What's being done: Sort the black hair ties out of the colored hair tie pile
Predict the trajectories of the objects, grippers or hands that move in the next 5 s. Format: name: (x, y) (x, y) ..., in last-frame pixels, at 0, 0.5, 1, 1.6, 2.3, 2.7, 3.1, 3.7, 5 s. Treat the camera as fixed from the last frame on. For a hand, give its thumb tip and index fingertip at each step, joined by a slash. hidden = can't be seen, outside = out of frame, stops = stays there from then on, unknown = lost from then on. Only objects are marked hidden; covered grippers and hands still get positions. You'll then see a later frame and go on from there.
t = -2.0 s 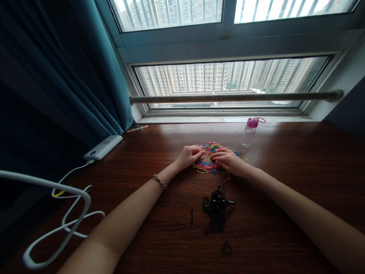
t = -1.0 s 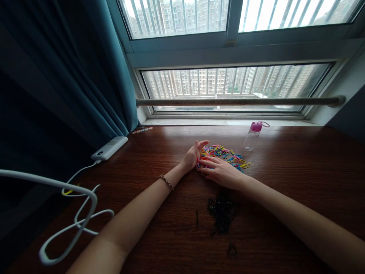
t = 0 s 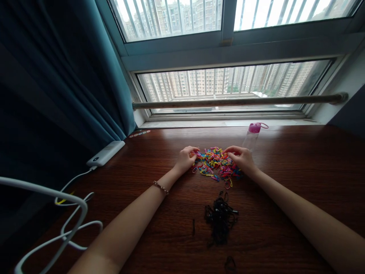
left hand: (197, 154)/(200, 151) (201, 162)/(211, 150) (203, 163)/(211, 162) (209, 168)/(210, 168) (204, 164)/(206, 164) (202, 158)/(204, 157) (207, 164)/(209, 165) (202, 156)/(202, 155) (203, 158)/(204, 155)
right hand: (228, 153)/(225, 153) (229, 157)/(223, 159) (225, 161)/(214, 159) (224, 154)/(225, 154) (227, 152)/(224, 151) (227, 152)/(225, 151) (226, 152)/(224, 152) stops

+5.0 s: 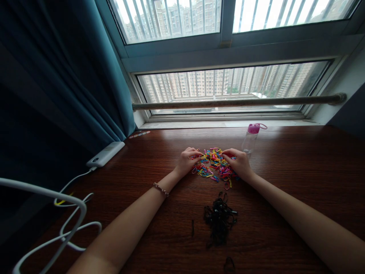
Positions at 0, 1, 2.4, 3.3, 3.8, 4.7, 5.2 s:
pile of colored hair ties: (214, 163) (213, 164) (206, 160) (214, 164) (212, 163) stops
left hand: (203, 158)/(203, 156) (200, 155)/(205, 151) (234, 198)/(235, 200) (205, 161)/(207, 161) (193, 151)/(196, 148) (199, 155)/(203, 150) (191, 149)/(192, 147)
right hand: (224, 155)/(222, 155) (218, 159)/(214, 159) (223, 164)/(214, 163) (223, 165)/(212, 161) (220, 158)/(221, 158) (218, 189)/(213, 189) (216, 184)/(211, 184)

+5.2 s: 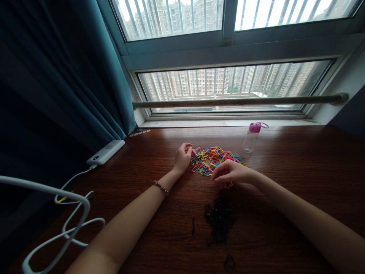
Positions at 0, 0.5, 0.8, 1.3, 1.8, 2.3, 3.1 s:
left hand: (192, 148)/(193, 145) (200, 157)/(200, 156) (200, 153)/(201, 153) (223, 193)/(224, 196) (206, 158)/(208, 152) (200, 155)/(200, 153) (195, 147)/(198, 148)
right hand: (216, 183)/(212, 183) (215, 183)/(212, 183) (215, 176)/(213, 177) (225, 153)/(222, 153) (222, 178)/(212, 162) (224, 158)/(222, 157) (233, 143)/(229, 143)

